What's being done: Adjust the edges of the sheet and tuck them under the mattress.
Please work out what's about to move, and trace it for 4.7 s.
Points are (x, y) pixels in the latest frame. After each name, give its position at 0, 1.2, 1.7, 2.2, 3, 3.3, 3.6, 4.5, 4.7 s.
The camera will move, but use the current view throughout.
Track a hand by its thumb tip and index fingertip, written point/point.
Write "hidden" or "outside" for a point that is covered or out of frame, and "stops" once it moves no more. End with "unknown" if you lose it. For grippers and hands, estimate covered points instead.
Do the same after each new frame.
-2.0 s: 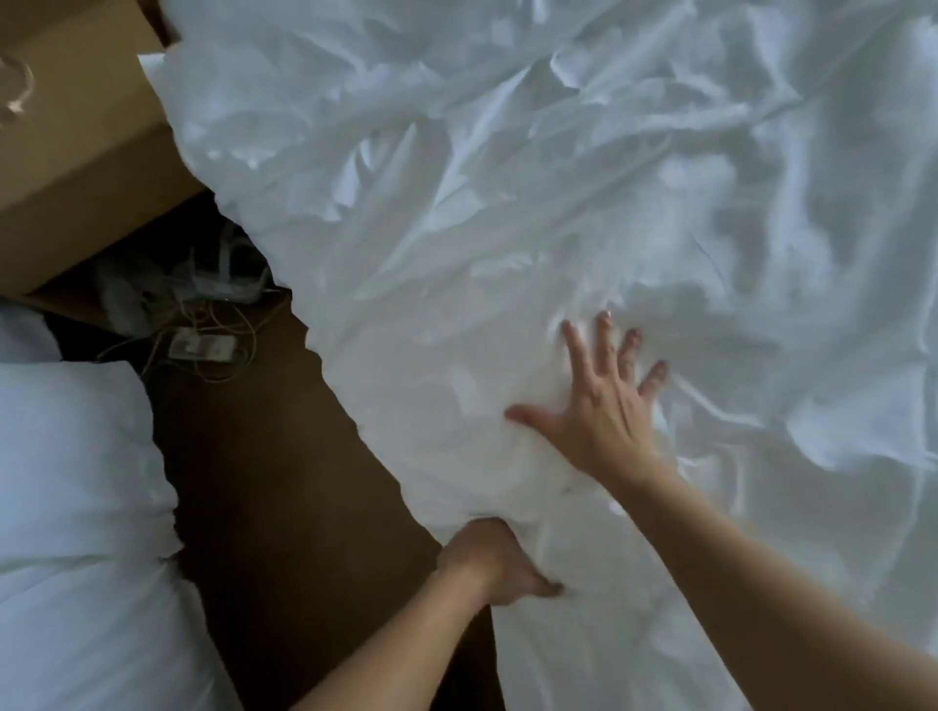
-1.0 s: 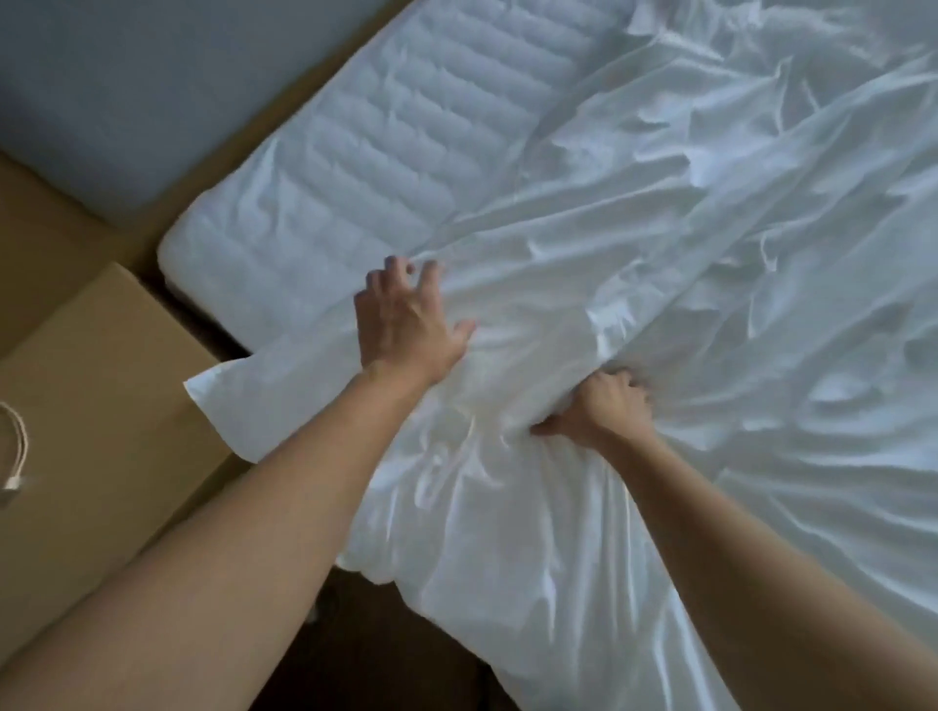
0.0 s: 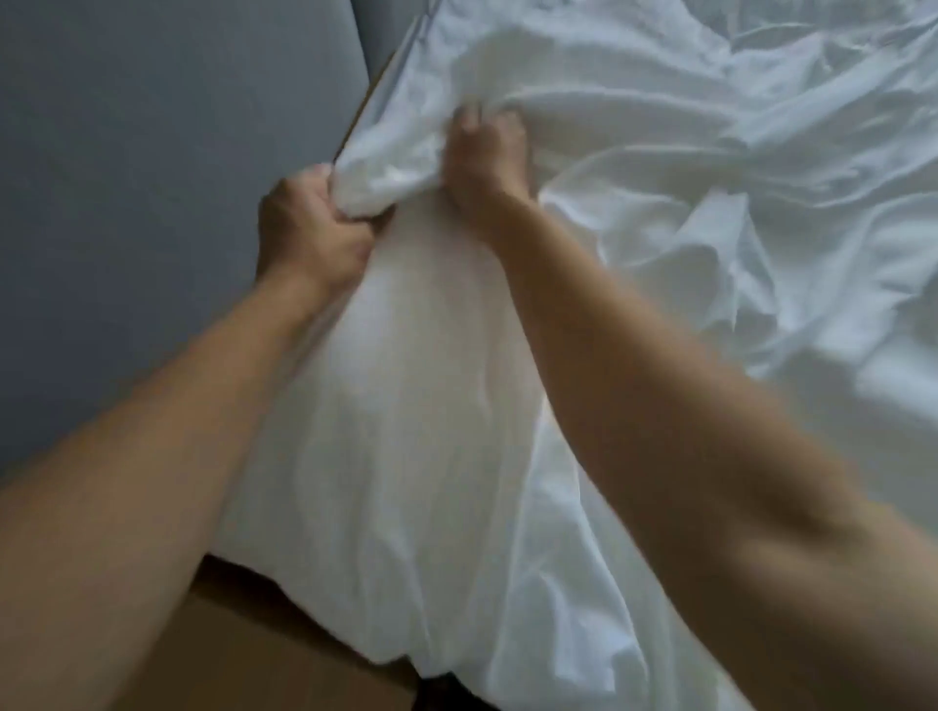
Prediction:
white duvet cover sheet: (616, 293) (616, 379) (589, 376) (571, 407) (698, 511) (764, 544) (819, 577) outside outside
left hand: (411, 219)/(372, 212) (321, 389)/(280, 406) (335, 454)/(287, 461) (331, 493)/(281, 498) (605, 653)/(563, 582) (677, 676)/(628, 590) outside/(649, 639) outside outside
right hand: (468, 120)/(460, 140) (764, 455)/(774, 471) (475, 518)/(510, 526) (467, 577)/(516, 585) (699, 660)/(694, 679) outside outside outside outside

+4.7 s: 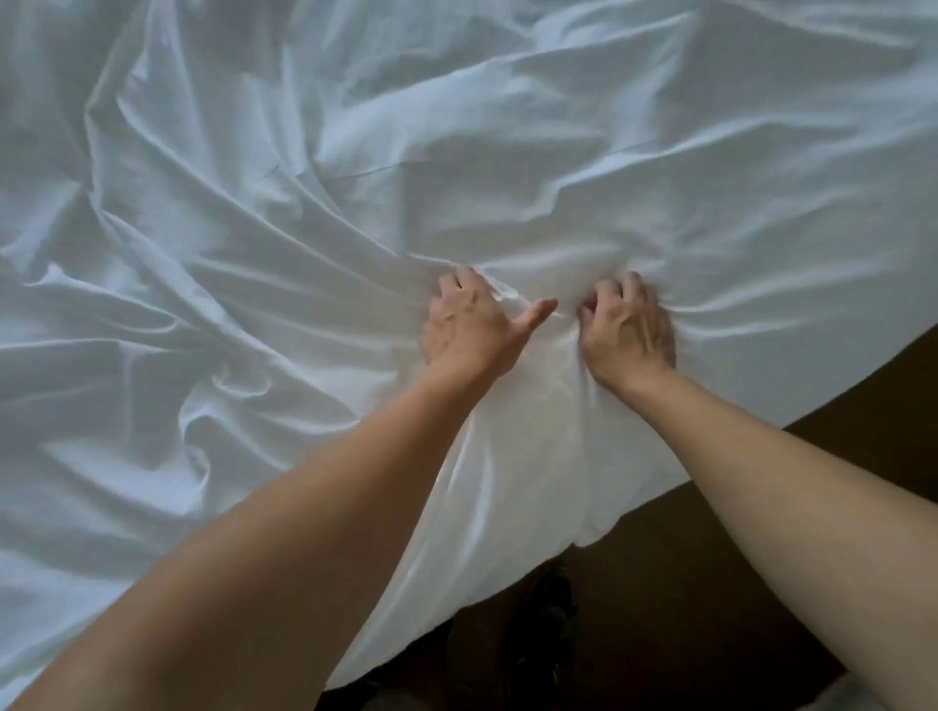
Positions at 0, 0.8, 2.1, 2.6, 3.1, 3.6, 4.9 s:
white duvet cover sheet: (396, 235) (602, 112) outside outside outside outside outside
left hand: (550, 301)/(477, 286) (656, 195)/(644, 186) outside outside outside outside outside
right hand: (581, 309)/(599, 299) (689, 189)/(690, 192) outside outside outside outside outside

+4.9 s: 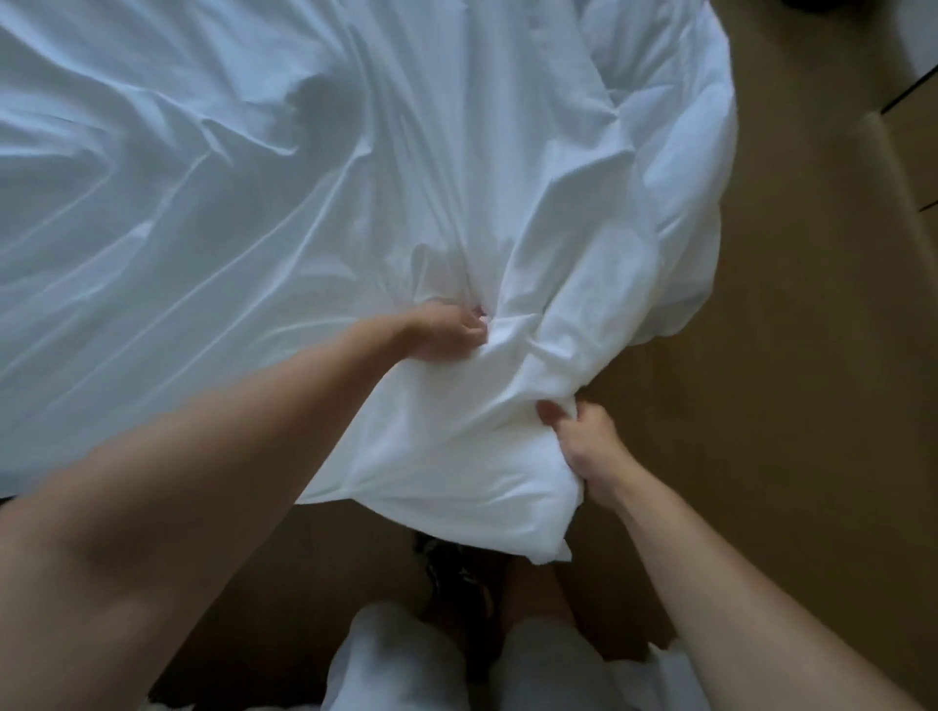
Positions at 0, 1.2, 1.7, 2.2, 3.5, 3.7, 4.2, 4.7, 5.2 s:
white duvet cover sheet: (322, 220) outside outside outside (184, 152) (200, 211) (200, 218) (309, 171) (399, 120)
white quilted duvet: (674, 132) outside outside outside outside (169, 43) (177, 28) outside outside
left hand: (479, 333)/(474, 354) (685, 13)/(664, 65) (442, 49)/(422, 79) (557, 44)/outside (209, 69)/(198, 80) (308, 120)/(256, 110) (272, 135)/(231, 136) (371, 48)/(380, 78) (442, 62)/(464, 68)
right hand: (538, 395)/(538, 400) outside/(645, 30) outside/(630, 2) outside (227, 44)/(147, 12) (231, 73)/(166, 61) (239, 48)/(201, 54) (376, 57)/(347, 68) (403, 20)/(384, 21)

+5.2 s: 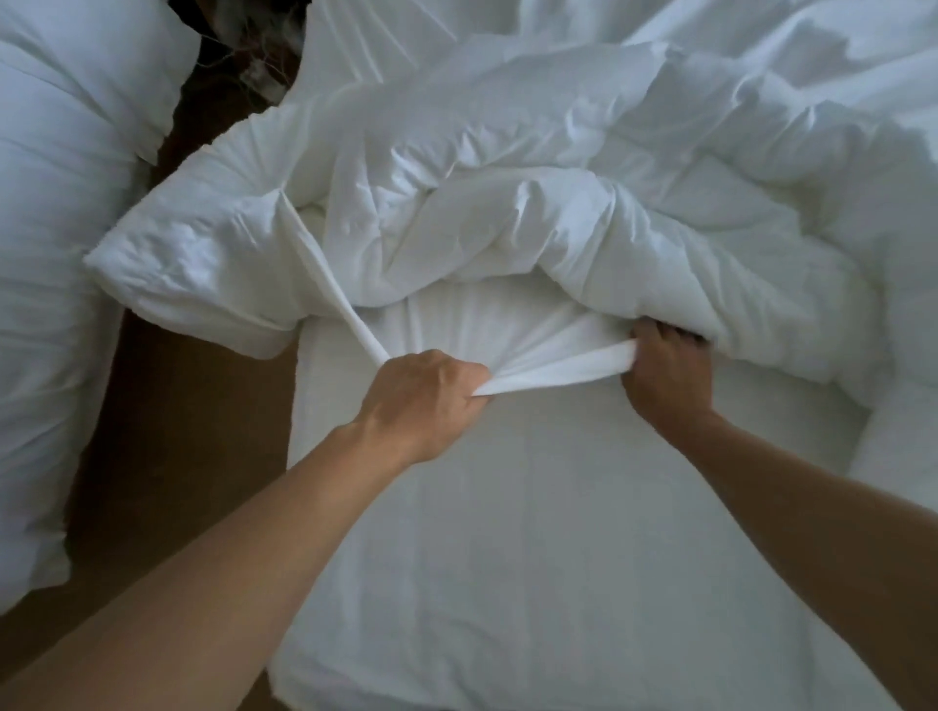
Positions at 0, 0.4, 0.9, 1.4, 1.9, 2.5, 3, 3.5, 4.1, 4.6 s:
white duvet cover sheet: (469, 337) (559, 364) (617, 394) (745, 479) (749, 495) (937, 489) outside outside (851, 547) (840, 557)
white quilted duvet: (630, 205) (630, 205) (630, 205) outside (929, 333) (816, 253) (706, 291) stops
left hand: (489, 384)/(447, 403) (581, 452)/(573, 404) (648, 443)/(639, 442) (854, 561)/(803, 549) (934, 522)/(906, 484) outside outside outside/(936, 577) (781, 570)/(753, 550) (806, 629)/(783, 632)
right hand: (651, 368)/(649, 345) (687, 439)/(689, 442) (775, 421)/(775, 414) outside outside outside outside outside outside outside

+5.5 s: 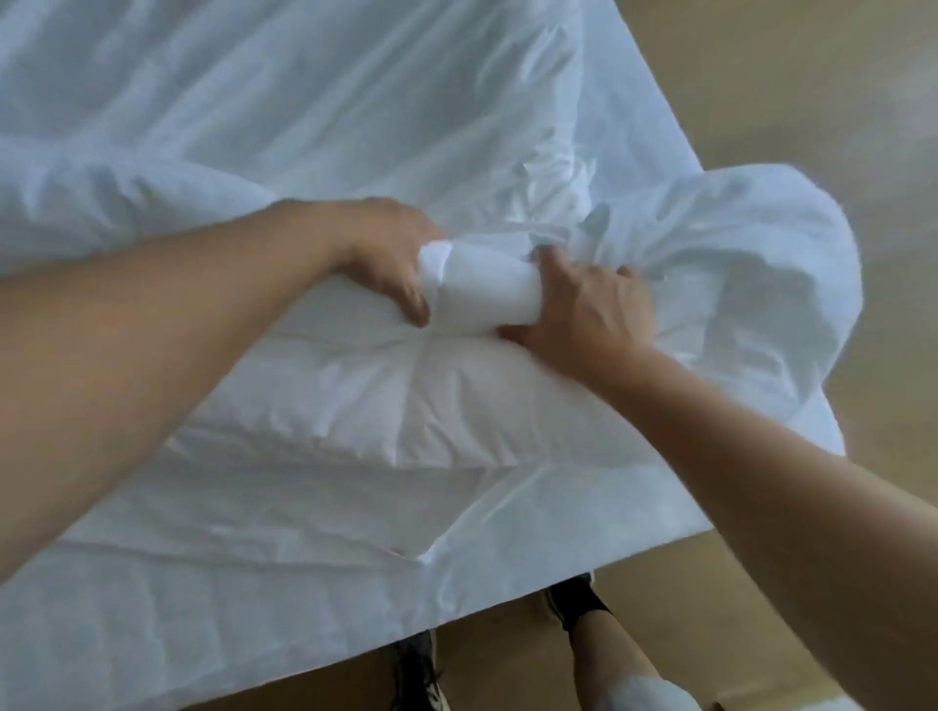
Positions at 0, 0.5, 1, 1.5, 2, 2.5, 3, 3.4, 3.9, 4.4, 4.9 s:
white duvet cover sheet: (322, 103) (322, 103) (322, 103) outside outside outside outside outside outside outside outside
white quilted duvet: (454, 337) (411, 418) (359, 430) (307, 463) (322, 451) (248, 409) (228, 407) (192, 409) (162, 405) stops
left hand: (426, 328)/(432, 277) (387, 564)/(406, 504) (528, 443)/(526, 381) (600, 419)/(587, 395) (565, 445)/(586, 437) (538, 710)/outside outside/(716, 658) (561, 328)/(480, 282) (460, 574)/(323, 675) (552, 118)/(433, 159) (454, 272)/(431, 293)
right hand: (495, 329)/(539, 265) (463, 604)/(496, 473) (602, 634)/(615, 573) (608, 424)/(604, 362) (621, 483)/(648, 461) (606, 494)/(651, 412) outside outside (728, 411)/(656, 126) (634, 487)/(502, 434) (553, 497)/(465, 450)

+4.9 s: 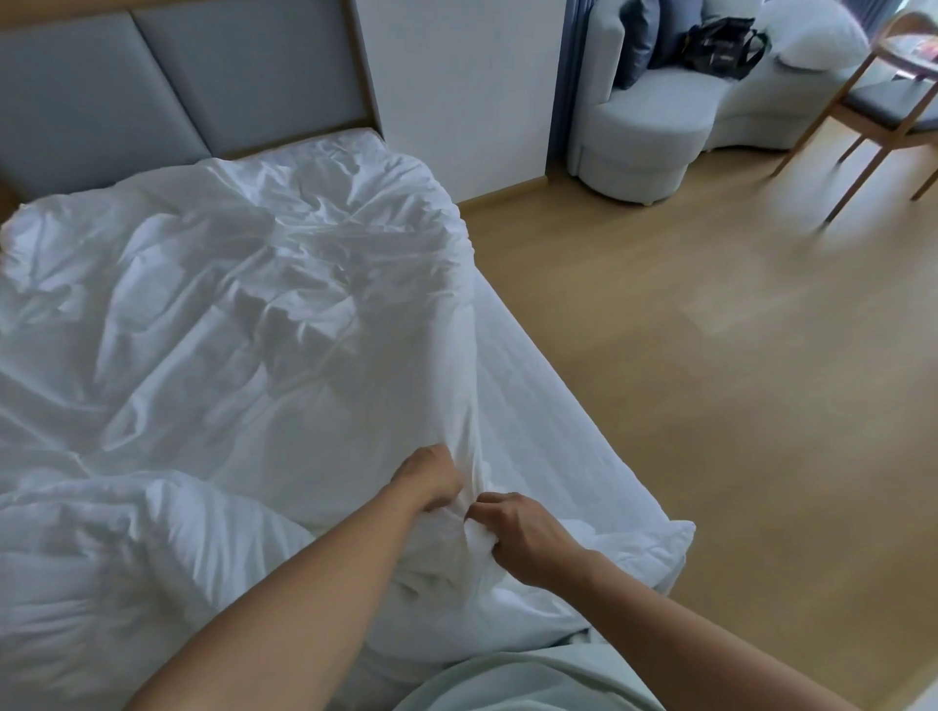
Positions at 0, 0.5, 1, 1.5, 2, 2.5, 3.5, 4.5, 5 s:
white duvet cover sheet: (249, 337) (249, 372) (249, 372) (249, 372) (249, 372) (249, 372) (301, 160) (293, 173) (308, 154)
left hand: (450, 472)/(441, 480) (531, 460)/(533, 470) (626, 322)/(642, 325) (634, 251)/(643, 254) (512, 155)/(519, 158) (453, 98)/(458, 100) (299, 147)/(288, 149) (292, 154)/(270, 158) (367, 140)/(356, 147)
right hand: (490, 537)/(463, 528) (561, 449)/(557, 439) (740, 281)/(734, 286) (722, 209)/(719, 215) (558, 107)/(557, 110) (478, 78)/(480, 79) (321, 116)/(336, 124) (327, 124)/(338, 126) (379, 130)/(396, 139)

